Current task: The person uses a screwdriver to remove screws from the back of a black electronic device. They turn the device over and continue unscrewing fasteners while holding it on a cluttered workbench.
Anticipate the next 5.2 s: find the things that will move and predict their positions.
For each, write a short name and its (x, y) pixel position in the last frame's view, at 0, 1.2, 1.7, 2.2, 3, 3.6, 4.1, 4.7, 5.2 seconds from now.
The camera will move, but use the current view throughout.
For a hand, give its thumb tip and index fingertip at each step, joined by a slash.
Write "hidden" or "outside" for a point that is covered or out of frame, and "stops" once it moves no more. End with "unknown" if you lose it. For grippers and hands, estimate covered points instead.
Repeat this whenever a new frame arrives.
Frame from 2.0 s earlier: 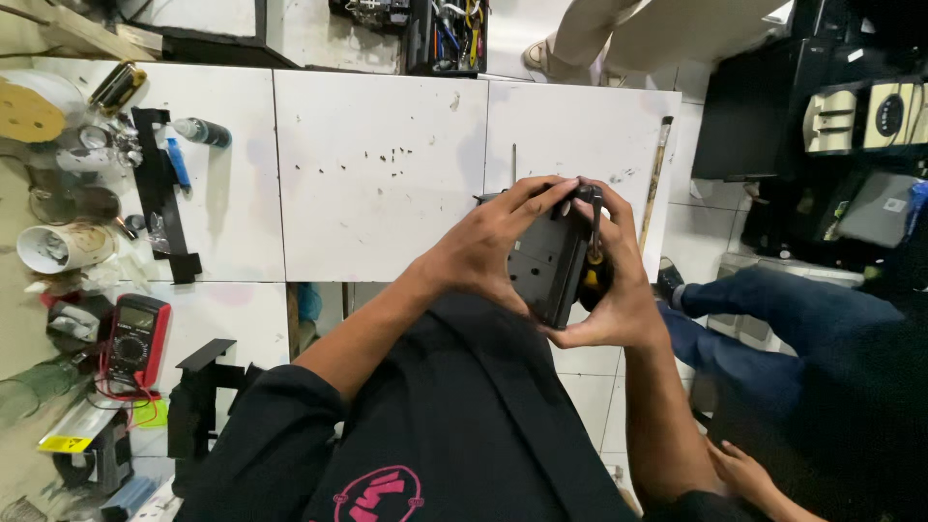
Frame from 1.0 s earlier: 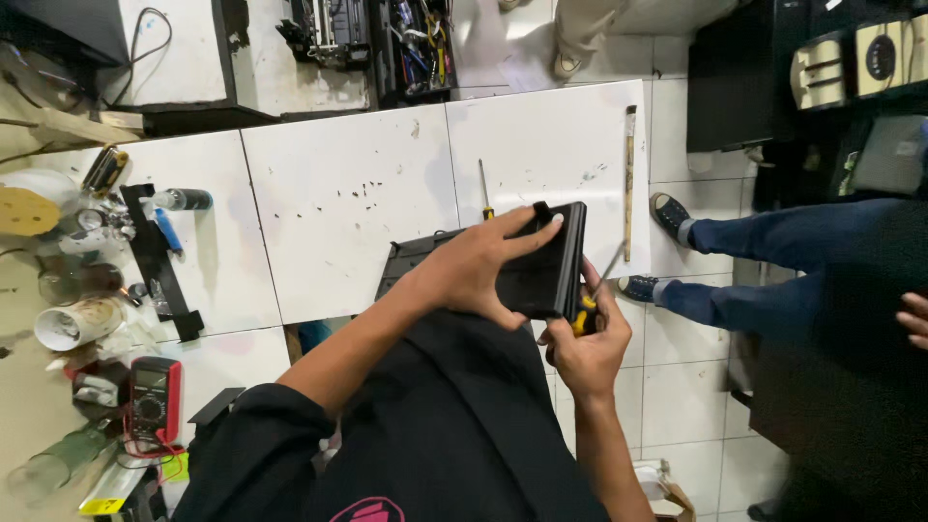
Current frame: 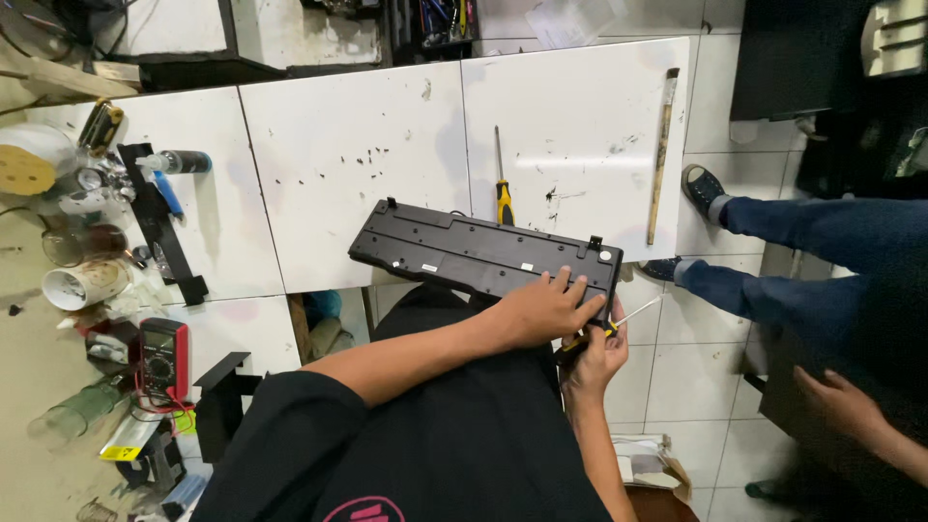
black computer keyboard: (486, 261) (481, 248) (463, 262) (465, 267) (473, 271) (502, 253) (498, 265) (480, 259) (477, 256)
yellow and black screwdriver: (608, 331) (614, 296) (589, 304) (585, 298) (596, 328) (629, 354) (593, 375) (549, 340) (538, 334)
left hand: (569, 337)/(606, 301) (523, 295)/(520, 248) (520, 285)/(506, 276) (510, 293)/(533, 275) (521, 310)/(536, 297) (522, 303)/(542, 304) (505, 306)/(517, 300) (476, 297)/(484, 264) (481, 311)/(478, 253)
right hand: (593, 327)/(618, 305) (610, 288)/(625, 271) (587, 290)/(595, 281) (581, 290)/(593, 277) (587, 320)/(605, 302) (618, 340)/(652, 313) (564, 357)/(597, 331) (516, 335)/(536, 292) (509, 342)/(524, 308)

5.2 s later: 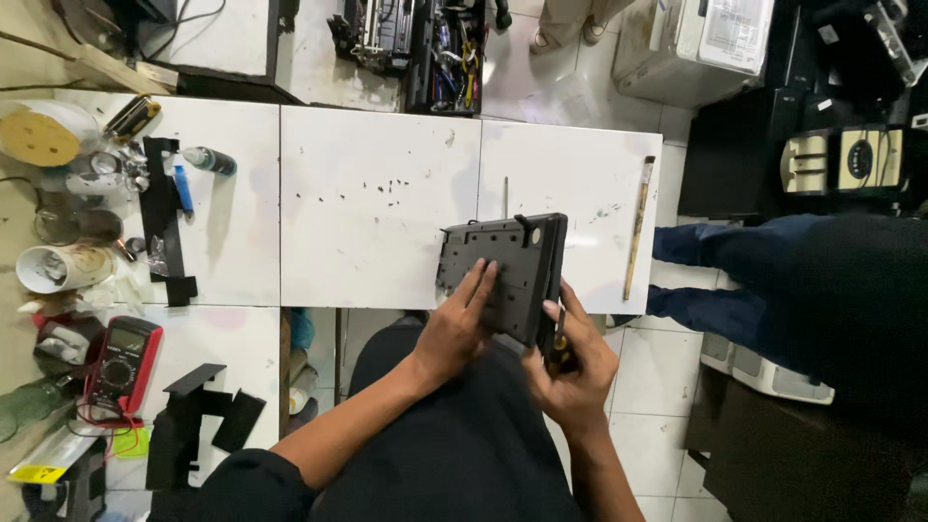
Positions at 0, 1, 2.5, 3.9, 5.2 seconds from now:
black computer keyboard: (500, 273) (497, 254) (497, 236) (495, 234) (511, 282)
yellow and black screwdriver: (560, 338) (541, 314) (524, 330) (523, 333) (548, 228)
left hand: (486, 333)/(497, 273) (469, 326)/(493, 331) (472, 299)/(492, 337) (474, 305)/(492, 332) (485, 325)/(516, 286)
right hand: (531, 346)/(550, 313) (508, 337)/(510, 312) (494, 360)/(498, 316) (496, 360)/(498, 322) (562, 234)/(533, 259)

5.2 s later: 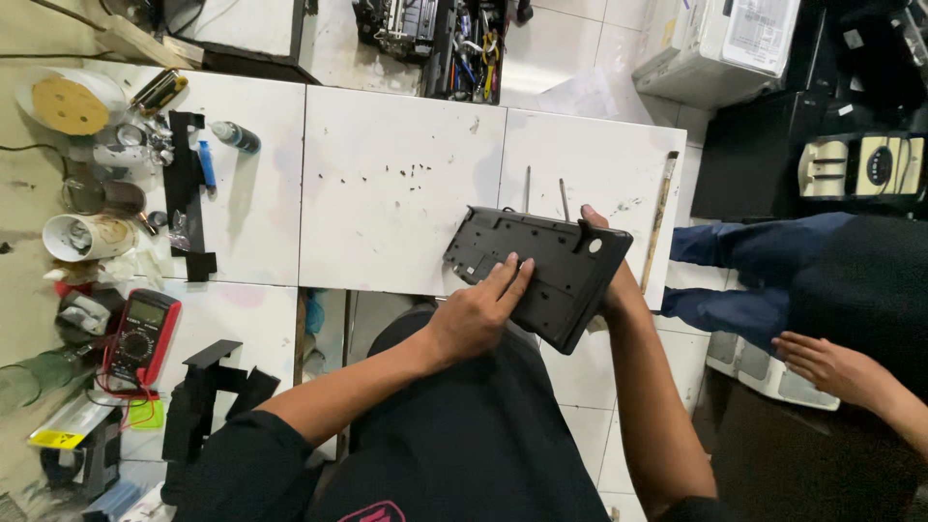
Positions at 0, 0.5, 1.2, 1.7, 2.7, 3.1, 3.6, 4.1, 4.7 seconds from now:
black computer keyboard: (529, 270) (516, 223) (527, 218) (528, 211) (528, 217) (510, 228) (511, 217) (506, 214) (509, 223)
yellow and black screwdriver: (568, 218) (597, 262) (606, 241) (603, 234) (595, 231) (585, 238) (584, 237) (573, 248) (568, 260)
left hand: (502, 312)/(536, 273) (495, 294)/(515, 229) (497, 285)/(529, 220) (499, 276)/(528, 211) (508, 305)/(529, 215) (549, 241)/(578, 207) (548, 244)/(562, 214) (529, 251)/(541, 224) (535, 265)/(541, 239)
right hand: (583, 224)/(551, 249) (561, 278)/(601, 215) (545, 256)/(576, 201) (552, 244)/(571, 191) (565, 239)/(570, 193) (551, 232)/(552, 189) (557, 225)/(557, 189) (542, 234)/(543, 206) (542, 247)/(546, 213)

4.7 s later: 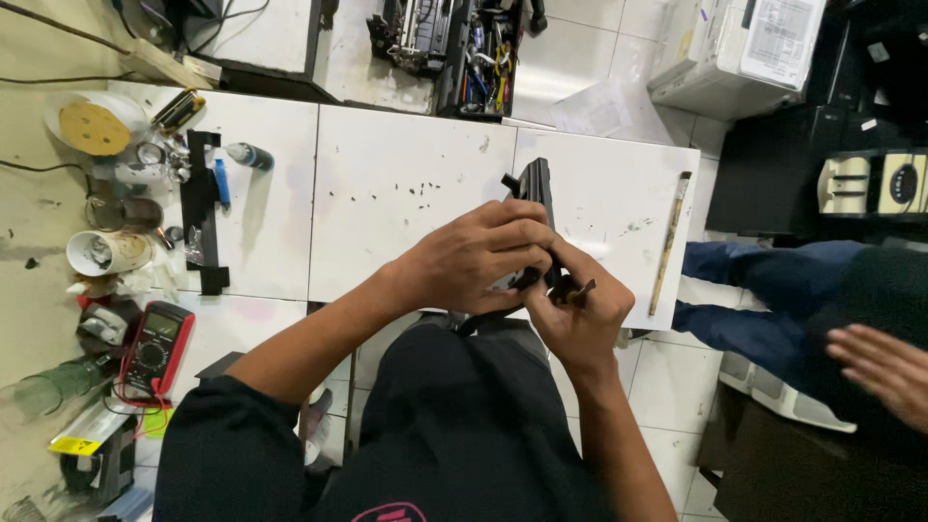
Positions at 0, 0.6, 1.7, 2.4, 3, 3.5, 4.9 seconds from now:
black computer keyboard: (515, 254) (517, 262) (548, 270) (487, 278) (488, 284) (484, 291) (490, 283)
yellow and black screwdriver: (574, 293) (579, 303) (650, 291) (584, 323) (588, 336) (581, 337) (579, 338)
left hand: (541, 296)/(547, 272) (540, 305)/(548, 282) (511, 331)/(505, 261) (460, 324)/(475, 255) (457, 331)/(476, 265) (461, 340)/(485, 269) (462, 334)/(500, 269)
right hand: (548, 278)/(552, 246) (546, 285)/(549, 249) (658, 263)/(664, 247) (581, 295)/(588, 282) (586, 310)/(593, 292) (586, 308)/(589, 300) (597, 307)/(598, 302)

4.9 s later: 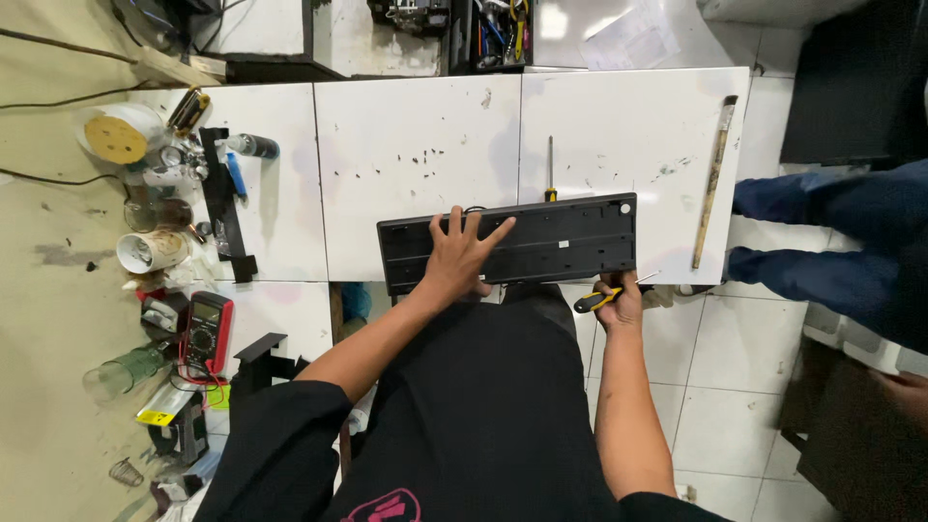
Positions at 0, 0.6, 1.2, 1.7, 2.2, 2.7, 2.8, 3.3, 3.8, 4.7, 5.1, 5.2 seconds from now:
black computer keyboard: (508, 244) (509, 259) (507, 257) (505, 259) (502, 259) (505, 259) (504, 258) (503, 241) (506, 234) (508, 213) stops
yellow and black screwdriver: (612, 294) (608, 304) (608, 299) (608, 300) (607, 301) (612, 304) (613, 305) (604, 290) (605, 284) (609, 266) stops
left hand: (482, 299)/(512, 228) (431, 259)/(397, 220) (437, 270)/(386, 218) (392, 265)/(384, 232) (393, 266)/(387, 238) (389, 258)/(384, 235) (390, 257)/(385, 233) (398, 222)/(396, 212) (391, 217)/(398, 205) (383, 205)/(394, 203) stops
right hand: (630, 259)/(631, 254) (626, 271)/(623, 270) (621, 263)/(616, 264) (623, 264)/(616, 261) (623, 265)/(621, 261) (628, 271)/(629, 268) (628, 271)/(630, 267) (616, 256)/(619, 255) (620, 250)/(613, 249) (622, 231)/(614, 231) stops

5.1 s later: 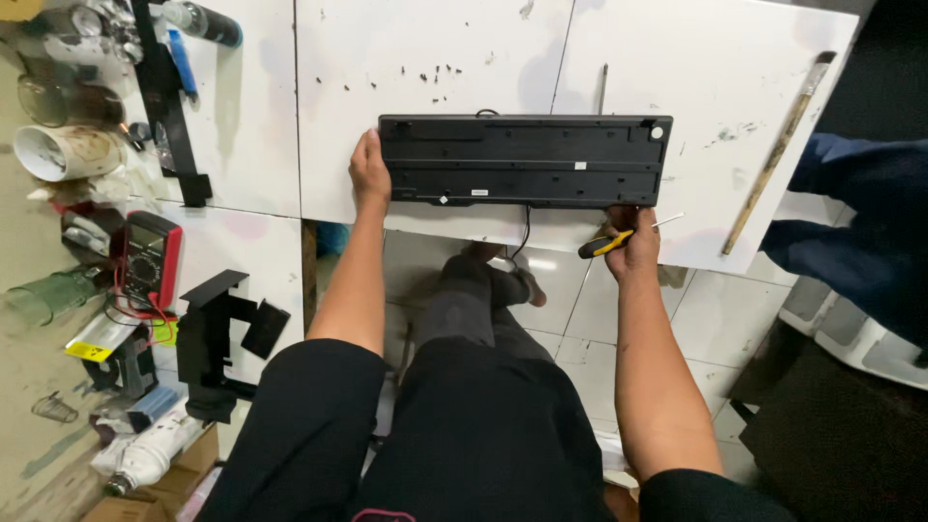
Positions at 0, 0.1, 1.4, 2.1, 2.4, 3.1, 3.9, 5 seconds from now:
yellow and black screwdriver: (626, 235) (627, 238) (627, 238) (627, 237) (625, 237) (624, 238) (641, 262) hidden
left hand: (370, 129)/(385, 130) (367, 128)/(384, 128) (373, 134)/(387, 134) (373, 135)/(388, 138) (374, 135)/(388, 138) (373, 135)/(388, 138) (399, 129)/(397, 136) (399, 120)/(398, 128)
right hand: (650, 200)/(643, 203) (651, 200)/(644, 204) (650, 201)/(642, 204) (650, 200)/(640, 199) (651, 201)/(642, 199) (648, 199)/(638, 200) (647, 224)/(636, 234) (493, 248)/(498, 208)

